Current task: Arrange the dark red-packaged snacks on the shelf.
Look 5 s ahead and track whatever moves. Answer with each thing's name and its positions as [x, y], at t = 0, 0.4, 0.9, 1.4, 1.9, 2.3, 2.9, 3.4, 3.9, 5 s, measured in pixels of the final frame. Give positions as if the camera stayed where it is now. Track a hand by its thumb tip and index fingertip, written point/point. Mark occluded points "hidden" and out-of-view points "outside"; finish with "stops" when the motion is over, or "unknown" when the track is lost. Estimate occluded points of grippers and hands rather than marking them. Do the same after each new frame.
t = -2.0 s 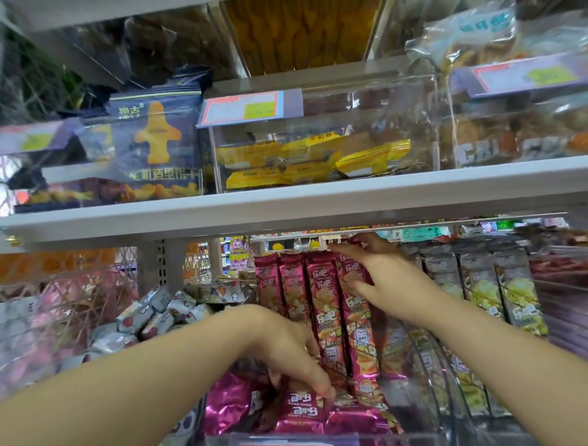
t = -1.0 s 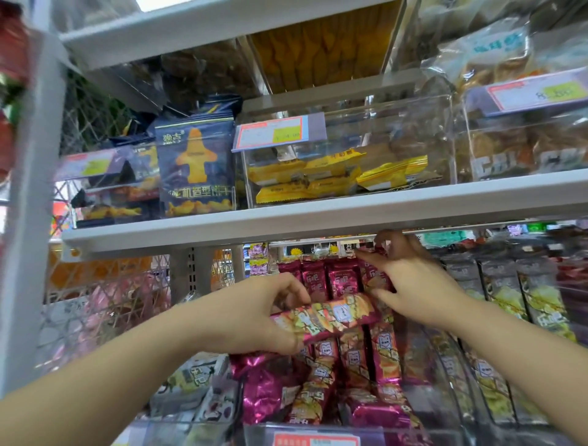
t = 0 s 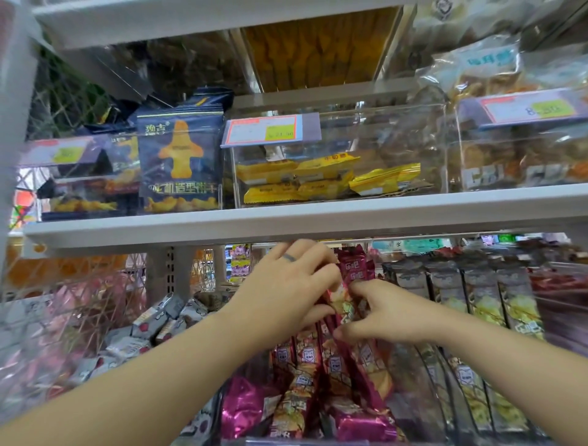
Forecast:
dark red snack pack: [356, 336] [364, 323] [366, 326] [367, 326] [366, 323] [357, 334] stops
dark red snack pack: [296, 403] [296, 403] [291, 413] [297, 356] [280, 350] [310, 324] [336, 350] [335, 358] [339, 361] [341, 318]
left hand: [332, 314]/[329, 284] [316, 361]/[310, 336] [320, 402]/[317, 362] [330, 328]/[317, 300] [295, 342]/[314, 312] [284, 312]/[315, 286] [309, 315]/[314, 272] [314, 314]/[300, 300] [322, 327]/[291, 307] [324, 328]/[326, 302]
right hand: [327, 332]/[334, 311] [337, 302]/[346, 288] [341, 302]/[347, 286] [343, 302]/[352, 293] [353, 294]/[364, 271] [343, 318]/[326, 287] [344, 335]/[335, 320] [344, 342]/[333, 333] [344, 342]/[335, 330] [345, 323]/[335, 281]

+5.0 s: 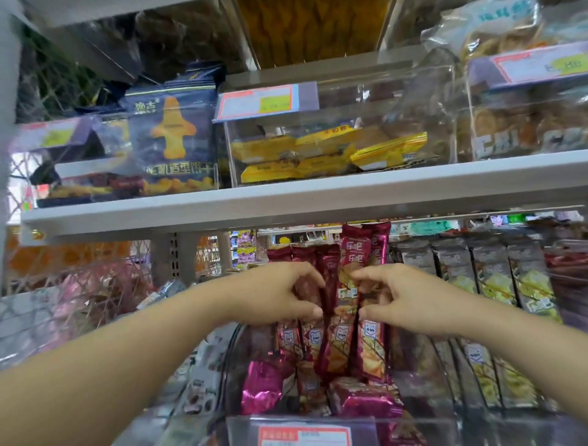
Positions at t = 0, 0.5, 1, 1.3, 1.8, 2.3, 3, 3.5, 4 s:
dark red snack pack: [345, 299] [310, 367] [318, 354] [321, 337] [316, 311] [313, 304] [309, 309] hidden hidden
dark red snack pack: [266, 384] [257, 391] [267, 381] [275, 336] [277, 326] [274, 329] [270, 330] [261, 344] [261, 344]
dark red snack pack: [366, 401] [367, 405] [352, 349] [347, 331] [338, 328] [333, 329] [330, 328] [310, 319] [310, 319]
left hand: [327, 309]/[330, 283] [268, 399]/[298, 381] [258, 360]/[294, 365] [284, 299]/[294, 289] [285, 264]/[276, 246] [307, 279]/[294, 255] [297, 264]/[335, 232] unknown
right hand: [349, 304]/[338, 262] [312, 399]/[311, 396] [373, 346]/[348, 333] [361, 300]/[328, 279] [365, 272]/[336, 273] [333, 288]/[337, 279] [331, 291]/[315, 278] unknown

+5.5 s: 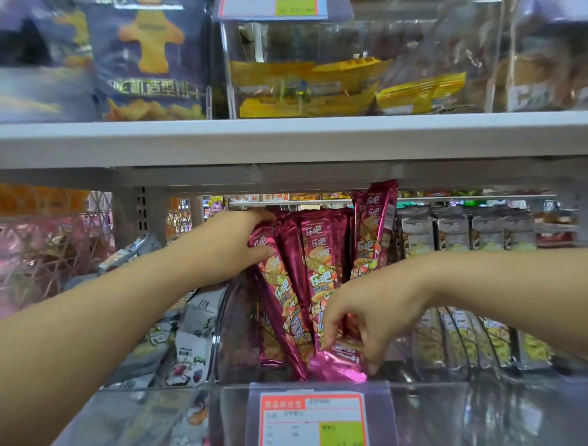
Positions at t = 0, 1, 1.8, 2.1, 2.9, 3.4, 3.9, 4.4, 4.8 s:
dark red snack pack: [280, 294] [297, 298] [285, 299] [286, 298] [268, 295] [268, 298] [271, 301] [272, 304] [277, 307]
dark red snack pack: [323, 280] [323, 280] [328, 291] [327, 292] [326, 293] [323, 285] [310, 278] [307, 290] [312, 294]
dark red snack pack: hidden [382, 325] [380, 304] [381, 299] [382, 301] [382, 303] [383, 311] [378, 303] [380, 299]
dark red snack pack: [340, 359] [362, 297] [357, 305] [355, 304] [359, 306] [357, 304] [358, 303] [346, 296] [349, 298]
left hand: [278, 242]/[280, 204] [291, 241]/[303, 208] [273, 244]/[274, 204] [279, 243]/[285, 203] [271, 246]/[288, 208] [285, 247]/[304, 211] [307, 239]/[312, 198] [304, 239]/[317, 190] [337, 264]/[358, 212]
right hand: [357, 368]/[325, 348] [338, 270]/[360, 219] [296, 232]/[288, 195] [296, 234]/[291, 222] [283, 227]/[302, 215] [322, 261]/[300, 205] [348, 273]/[310, 189] [327, 250]/[310, 195] [348, 243]/[351, 202]

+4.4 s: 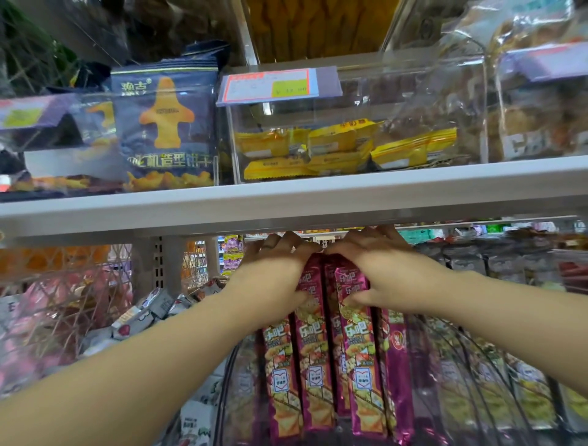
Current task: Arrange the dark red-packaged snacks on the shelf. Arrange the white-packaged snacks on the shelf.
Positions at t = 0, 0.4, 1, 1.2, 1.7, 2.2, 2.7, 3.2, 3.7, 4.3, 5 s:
dark red snack pack: [280, 363] [282, 368] [282, 369] [282, 368] [254, 311] stops
dark red snack pack: [314, 349] [320, 355] [322, 361] [324, 360] [122, 429] stops
dark red snack pack: [396, 354] [398, 350] [384, 347] [382, 349] [385, 345] [377, 313] stops
dark red snack pack: [359, 349] [362, 351] [350, 351] [347, 348] [335, 321] stops
white snack pack: hidden hidden hidden hidden hidden hidden [222, 358] [222, 358] [222, 358] [160, 384] [188, 358]
left hand: [314, 287]/[324, 236] [348, 313]/[366, 257] [344, 329]/[344, 245] [343, 325]/[349, 244] [347, 323]/[350, 234] [223, 368]/[240, 338] outside/[102, 396] outside/[94, 405] outside/[89, 406] outside/[33, 413] [110, 416]/[133, 362]
right hand: [337, 297]/[318, 242] [358, 291]/[359, 247] [371, 292]/[358, 263] [368, 299]/[356, 258] [370, 315]/[349, 282] [261, 433]/[253, 393] outside/[168, 412] outside/[180, 421] outside/[179, 421] [73, 444]/[72, 368] [61, 361]/[142, 310]

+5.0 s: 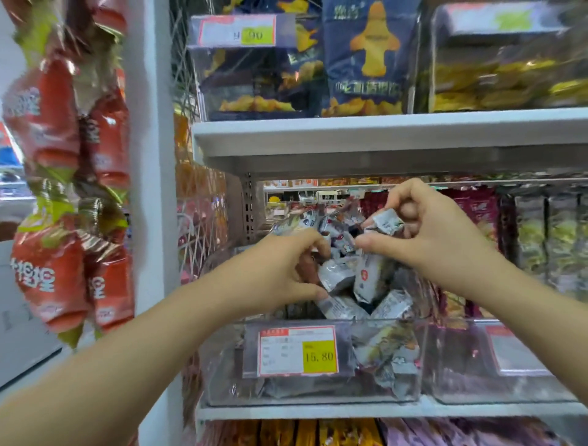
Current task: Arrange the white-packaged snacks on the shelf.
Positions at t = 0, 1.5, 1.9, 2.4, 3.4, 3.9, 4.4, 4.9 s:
white snack pack: [314, 271] [295, 384] outside outside [298, 387] [338, 412] outside [222, 232]
white snack pack: [375, 257] [359, 353] [421, 392] [371, 445] [316, 350] [346, 366] [322, 372] [237, 192]
white snack pack: [381, 336] hidden hidden hidden [386, 328] [437, 311] outside [277, 265]
left hand: [330, 294]/[333, 259] [294, 377]/[293, 350] outside outside/[371, 409] [315, 395]/[263, 281] [355, 397]/[290, 300] outside/[318, 309] [272, 255]/[240, 176]
right hand: [351, 241]/[380, 211] outside/[404, 431] outside/[395, 443] outside [389, 297]/[380, 283] [515, 353]/[492, 352] outside/[498, 409] [259, 293]/[268, 216]

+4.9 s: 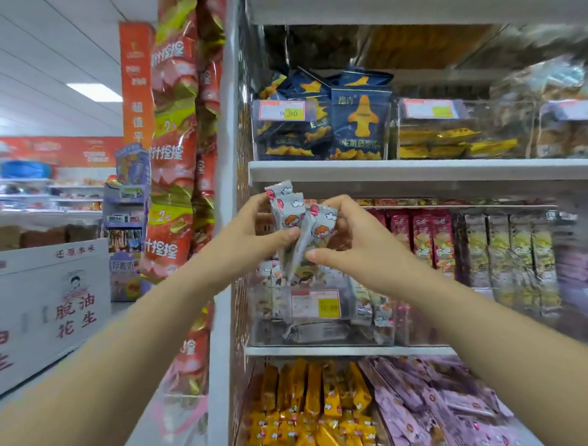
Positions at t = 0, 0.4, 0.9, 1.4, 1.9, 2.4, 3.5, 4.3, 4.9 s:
white snack pack: [287, 221] [268, 236] [281, 241] [268, 304] [262, 304] [264, 309] stops
white snack pack: [278, 204] [265, 223] hidden hidden hidden hidden hidden hidden hidden
white snack pack: [312, 237] [284, 259] [288, 262] [282, 275] [276, 291] [288, 287] hidden hidden hidden
white snack pack: hidden hidden hidden hidden hidden [316, 277] [335, 248] [299, 269] [287, 280]
white snack pack: hidden hidden hidden hidden hidden hidden [357, 289] [357, 293] [334, 256]
left hand: [311, 232]/[287, 194] [272, 251]/[269, 217] [277, 259]/[281, 227] [266, 278]/[271, 265] [260, 269]/[279, 257] [251, 286]/[263, 282] [326, 257]/[332, 239] [305, 258]/[308, 237] [288, 270]/[296, 255]
right hand: [304, 250]/[308, 214] [270, 267]/[277, 240] [284, 266]/[288, 238] [275, 276]/[274, 258] [257, 283]/[260, 276] [294, 267]/[287, 269] [347, 246]/[343, 235] [349, 292]/[343, 270] [325, 255]/[321, 232]

